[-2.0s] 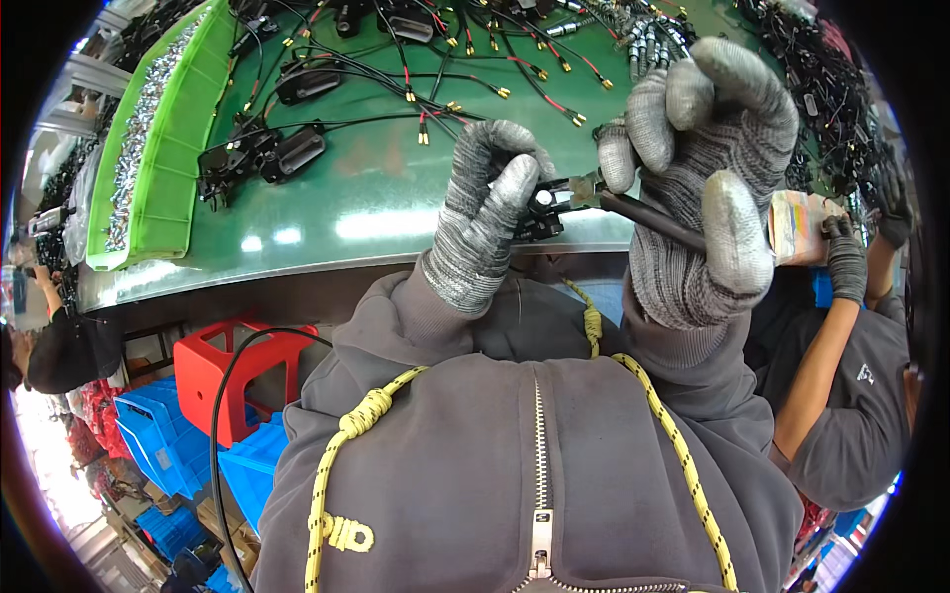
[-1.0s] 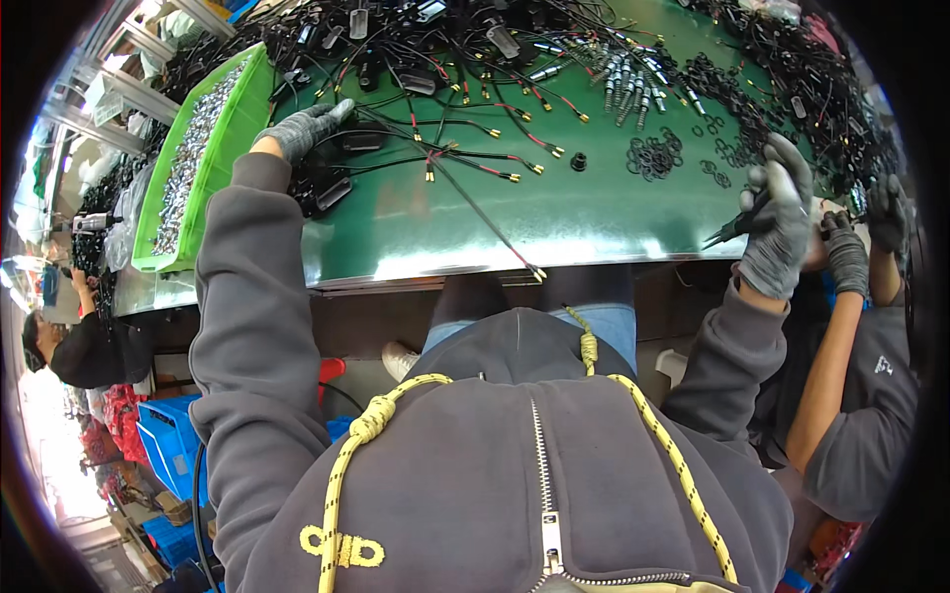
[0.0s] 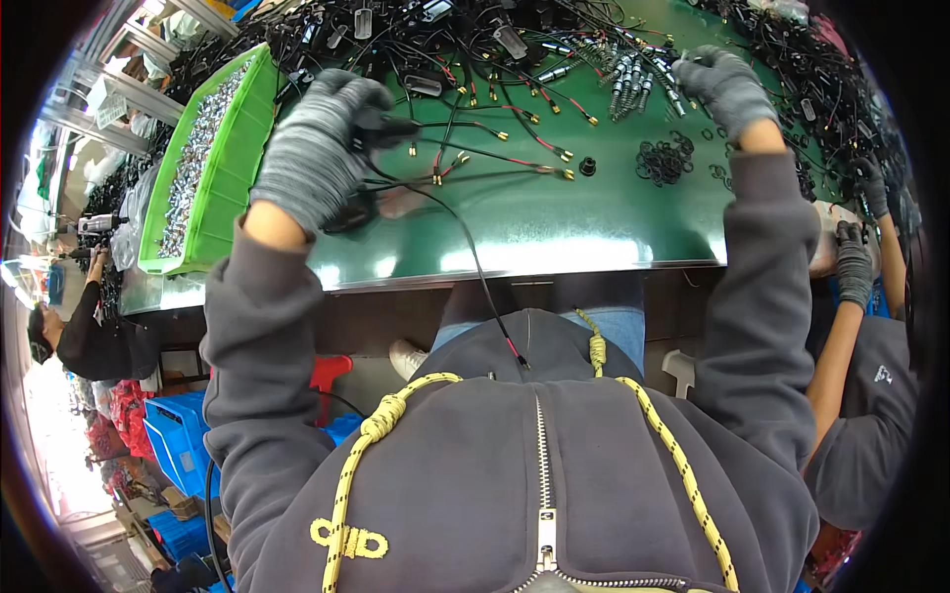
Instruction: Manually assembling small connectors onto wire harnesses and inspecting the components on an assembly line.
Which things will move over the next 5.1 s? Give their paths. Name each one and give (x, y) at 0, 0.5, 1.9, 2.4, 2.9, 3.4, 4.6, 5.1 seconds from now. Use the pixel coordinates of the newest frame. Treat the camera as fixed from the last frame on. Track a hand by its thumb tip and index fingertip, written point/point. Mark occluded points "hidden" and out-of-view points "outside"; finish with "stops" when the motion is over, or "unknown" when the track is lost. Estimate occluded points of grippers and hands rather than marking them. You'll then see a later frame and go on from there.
black-handled circlip pliers: (676, 195) (614, 177) (586, 202) (586, 192) (600, 196) (600, 203) (561, 233) (740, 154)
black brake housing with wire: (374, 138) (470, 218) (499, 190) (506, 200) (514, 205) (507, 219) (515, 217) (539, 195)
left hand: (376, 150)/(391, 102) (477, 237)/(499, 170) (519, 214)/(522, 152) (514, 194)/(514, 144) (504, 190)/(505, 151) (516, 231)/(507, 186) (512, 185)/(516, 162) (511, 228)/(515, 179)
right hand: (669, 65)/(682, 64) (559, 170)/(569, 154) (540, 177)/(540, 147) (540, 163)/(540, 139) (538, 179)/(543, 155) (538, 178)/(541, 156) (523, 213)/(502, 156) (745, 116)/(806, 80)

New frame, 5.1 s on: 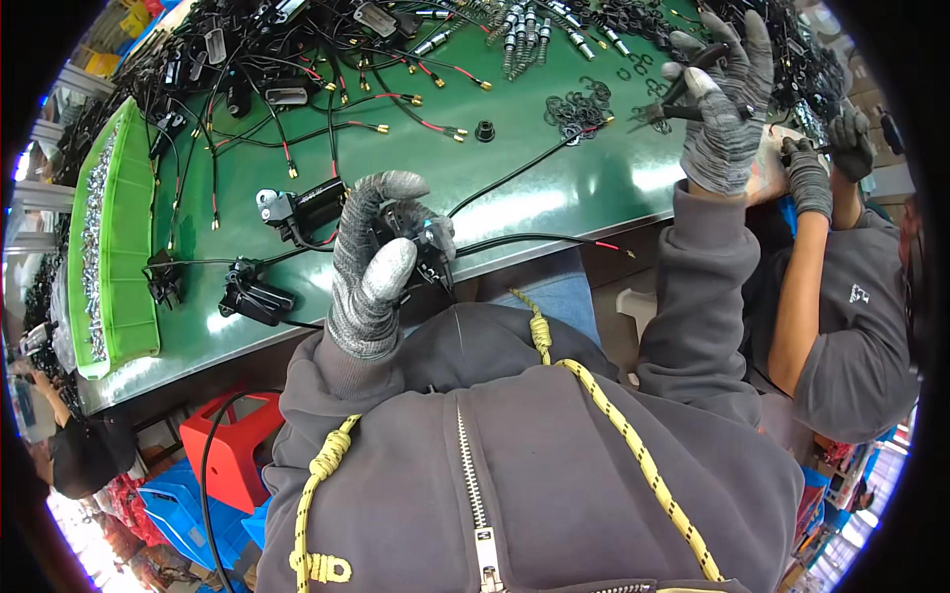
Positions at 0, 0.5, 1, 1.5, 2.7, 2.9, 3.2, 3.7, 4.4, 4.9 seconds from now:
black-handled circlip pliers: (680, 104) (667, 148) (676, 174) (677, 166) (591, 222) (580, 211) (517, 212) (314, 278) (286, 261) (341, 271)
black brake housing with wire: (419, 240) (370, 224) (395, 247) (396, 248) (411, 241) (413, 239) (426, 233) (427, 240) (427, 247) (441, 241)
silver piston with spring: hidden (326, 231) (371, 249) (372, 253) hidden hidden hidden (421, 221) hidden hidden
small black circlip: hidden hidden (610, 180) (615, 175) (538, 232) (528, 235) (390, 282) (290, 302) hidden hidden
left hand: (411, 247)/(410, 179) (283, 230)/(355, 157) (343, 244)/(374, 157) (340, 247)/(386, 167) (392, 225)/(390, 164) (404, 213)/(394, 164) (380, 203)/(400, 163) (367, 182)/(433, 178) (416, 231)/(404, 187) (393, 193)/(430, 181)
right hand: (686, 61)/(755, 19) (690, 129)/(722, 55) (709, 160)/(753, 94) (705, 132)/(746, 82) (684, 200)/(623, 85) (646, 165)/(610, 84) (802, 99)/outside (339, 169)/(184, 2) (372, 153)/(256, 209) (306, 190)/(236, 50)

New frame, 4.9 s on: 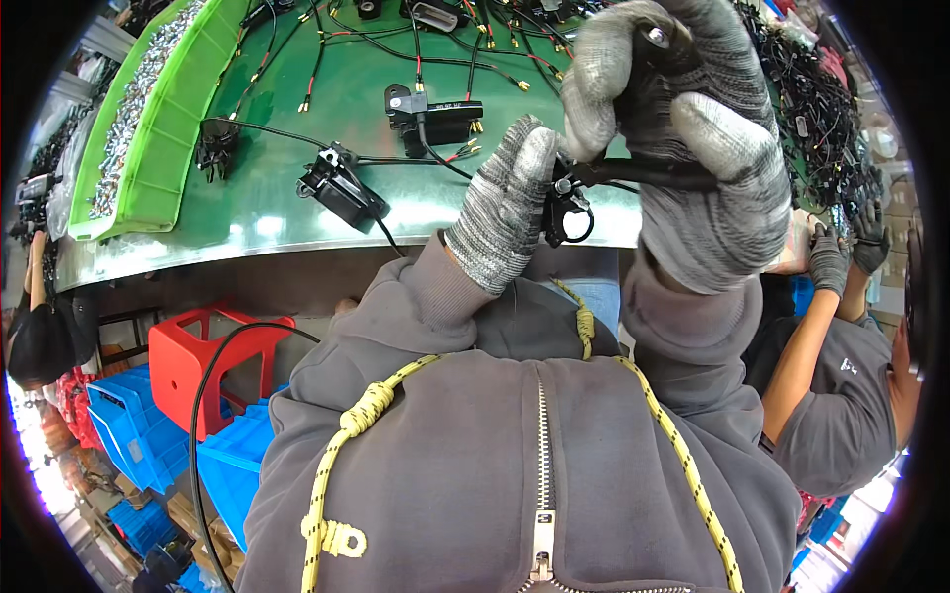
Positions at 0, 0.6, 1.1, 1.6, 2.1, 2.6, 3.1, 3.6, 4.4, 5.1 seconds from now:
black-handled circlip pliers: (626, 168) (657, 175) (625, 157) (631, 204) (633, 228) (718, 157) (663, 206) (684, 201) (676, 199) (671, 201)
small black rubber cap: (612, 127) (612, 127) (600, 137) (584, 150) (560, 170) (561, 178) hidden hidden hidden hidden
left hand: (543, 142)/(565, 148) (541, 141)/(578, 172) (548, 137)/(583, 169) (546, 137)/(574, 164) (542, 131)/(571, 149) (559, 145)/(562, 152) (568, 158)/(560, 149) (551, 146)/(559, 148) (546, 142)/(556, 151) (553, 146)/(560, 154)
right hand: (711, 100)/outside (741, 195)/(669, 129) (706, 160)/(635, 59) (612, 130)/(613, 110) (573, 190)/(584, 168) (689, 175)/(739, 82) (787, 192)/(831, 145) (803, 226)/(826, 186) (779, 273)/(805, 93) (783, 272)/(806, 110)

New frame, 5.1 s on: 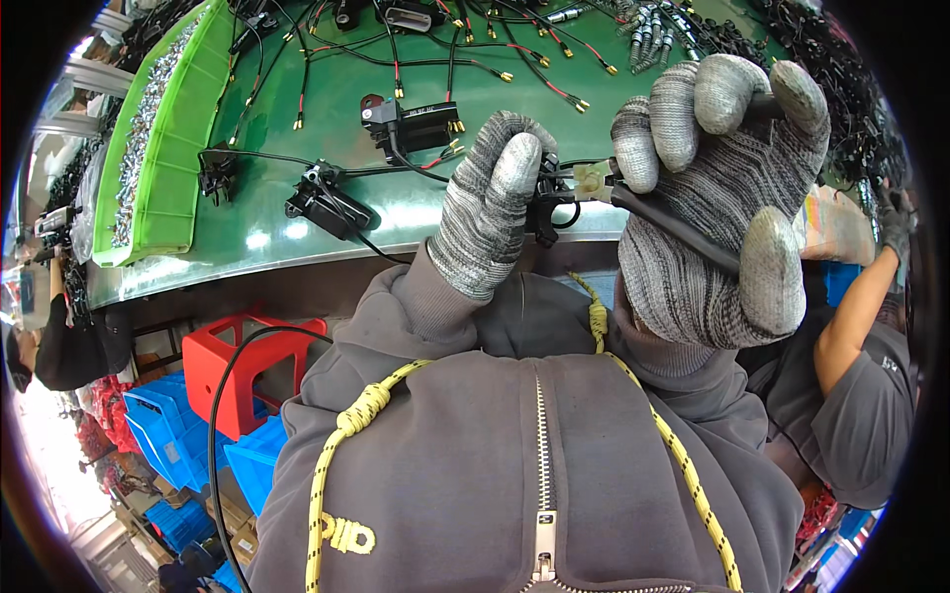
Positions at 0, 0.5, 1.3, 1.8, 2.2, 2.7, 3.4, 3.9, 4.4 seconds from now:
black-handled circlip pliers: (631, 196) (628, 202) (747, 228) (742, 191) hidden hidden (673, 208) (565, 240) (592, 226)
black brake housing with wire: (410, 126) (410, 126) (410, 126) (422, 127) (442, 134) (458, 105) (514, 194) (513, 210) (510, 201)
silver piston with spring: hidden hidden hidden hidden hidden hidden (567, 180) (527, 193) (513, 186)
left hand: (532, 140)/(547, 146) (538, 150)/(520, 133) unknown
right hand: (782, 278)/(797, 60) (745, 237)/(759, 66) (818, 213)/(803, 174) (734, 133)/(760, 82) (747, 117)/(746, 100) (699, 57)/(705, 44) (600, 183)/(594, 167) (524, 224)/(516, 163) (546, 224)/(537, 175)

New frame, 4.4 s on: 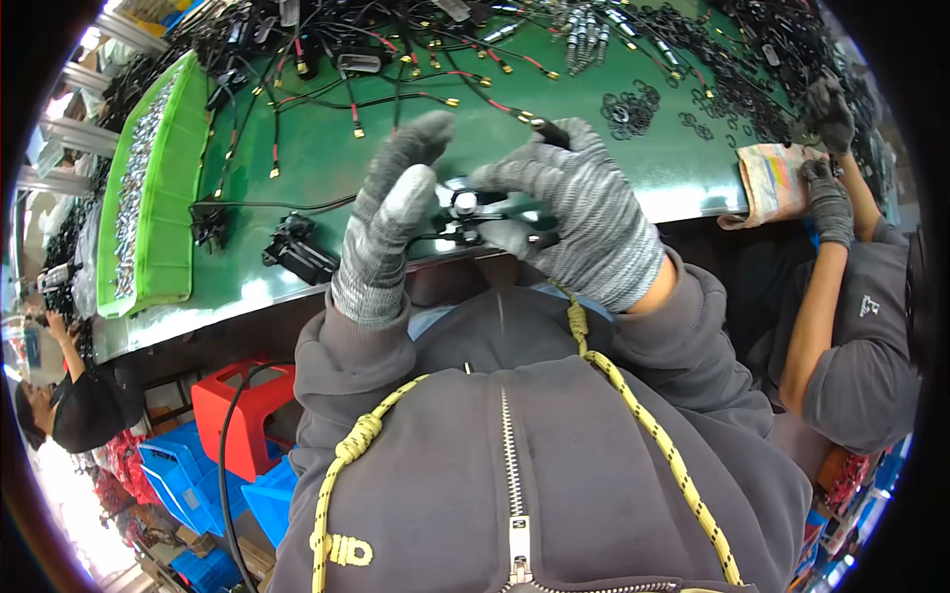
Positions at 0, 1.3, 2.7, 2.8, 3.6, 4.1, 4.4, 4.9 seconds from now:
black-handled circlip pliers: (542, 225) (657, 174) (643, 172) (642, 172) (668, 149) (657, 161) (672, 166) (710, 119)
small black circlip: hidden (588, 179) (590, 175) (593, 176) (630, 176) (633, 178) (628, 184) hidden
left hand: (430, 175)/(434, 119) (473, 193)/(451, 147) (478, 195)/(464, 159) (479, 194)/(465, 158) (473, 195)/(463, 158) stops
right hand: (501, 232)/(483, 188) (686, 163)/(728, 82) (667, 122)/(713, 70) (666, 127)/(703, 63) (713, 95)/(685, 58) (657, 114)/(696, 54) (688, 152)/(697, 68) (796, 64)/(720, 11)

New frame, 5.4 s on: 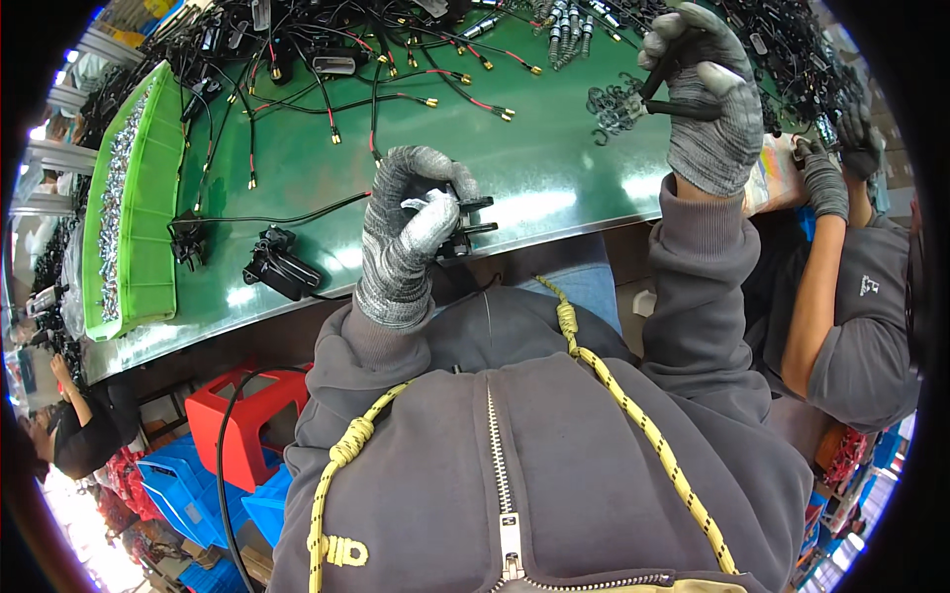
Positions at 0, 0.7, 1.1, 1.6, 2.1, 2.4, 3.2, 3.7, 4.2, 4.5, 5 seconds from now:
black-handled circlip pliers: (661, 98) (652, 95) (620, 128) (402, 201) (404, 160) (411, 159) (416, 134) (424, 146) (422, 150) (447, 158) (399, 160)
black brake housing with wire: (457, 225) (460, 222) (460, 221) (461, 220) (471, 210) (474, 208) (479, 207) (470, 201) (472, 201) (469, 204) (471, 212)
silver piston with spring: hidden hidden hidden (461, 200) (469, 193) (473, 193) (480, 194) (488, 185) (491, 186) hidden hidden
small black circlip: hidden (571, 113) (535, 167) (348, 246) (360, 215) (369, 208) (379, 196) hidden hidden hidden hidden
left hand: (451, 197)/(439, 163) (454, 201)/(446, 164) (447, 190)/(448, 164) (432, 169)/(457, 165) (428, 162)/(458, 161) (440, 161)/(467, 158) (461, 174)/(468, 162) (481, 195)/(468, 145) (487, 199)/(469, 152) (489, 206)/(475, 155) (452, 189)/(464, 147)
right hand: (723, 74)/(693, 10) (729, 73)/(710, 26) (768, 69)/outside (747, 16)/outside (653, 16)/(371, 26) (612, 9)/(375, 28) outside/(387, 7) (611, 41)/(419, 31) (617, 78)/(429, 51) (637, 60)/(494, 58) (466, 73)/(470, 124)

